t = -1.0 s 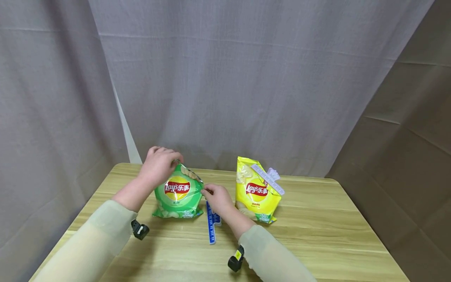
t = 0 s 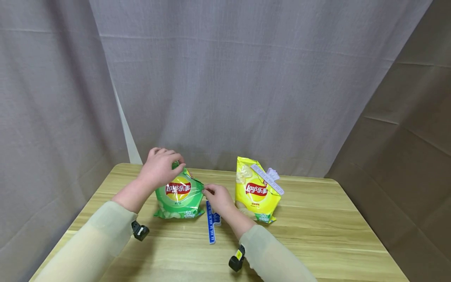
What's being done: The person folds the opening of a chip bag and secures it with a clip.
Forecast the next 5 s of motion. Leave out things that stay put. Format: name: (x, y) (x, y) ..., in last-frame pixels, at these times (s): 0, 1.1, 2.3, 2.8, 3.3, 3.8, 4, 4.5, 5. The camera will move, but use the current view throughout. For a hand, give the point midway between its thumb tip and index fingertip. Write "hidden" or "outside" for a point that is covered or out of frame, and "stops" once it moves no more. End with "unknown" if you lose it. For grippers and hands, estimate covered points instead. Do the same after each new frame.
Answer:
right hand: (210, 188) (210, 188) (209, 189) (211, 191) (217, 207) (222, 212) stops

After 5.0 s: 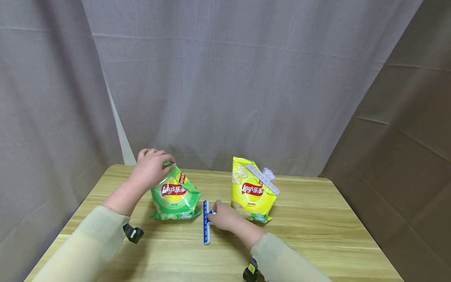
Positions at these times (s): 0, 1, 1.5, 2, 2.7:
blue and white bag clip: (206, 222) (210, 213) (211, 204) (209, 195) (206, 194)
right hand: (219, 213) (219, 209) (220, 200) (221, 192) (220, 189)

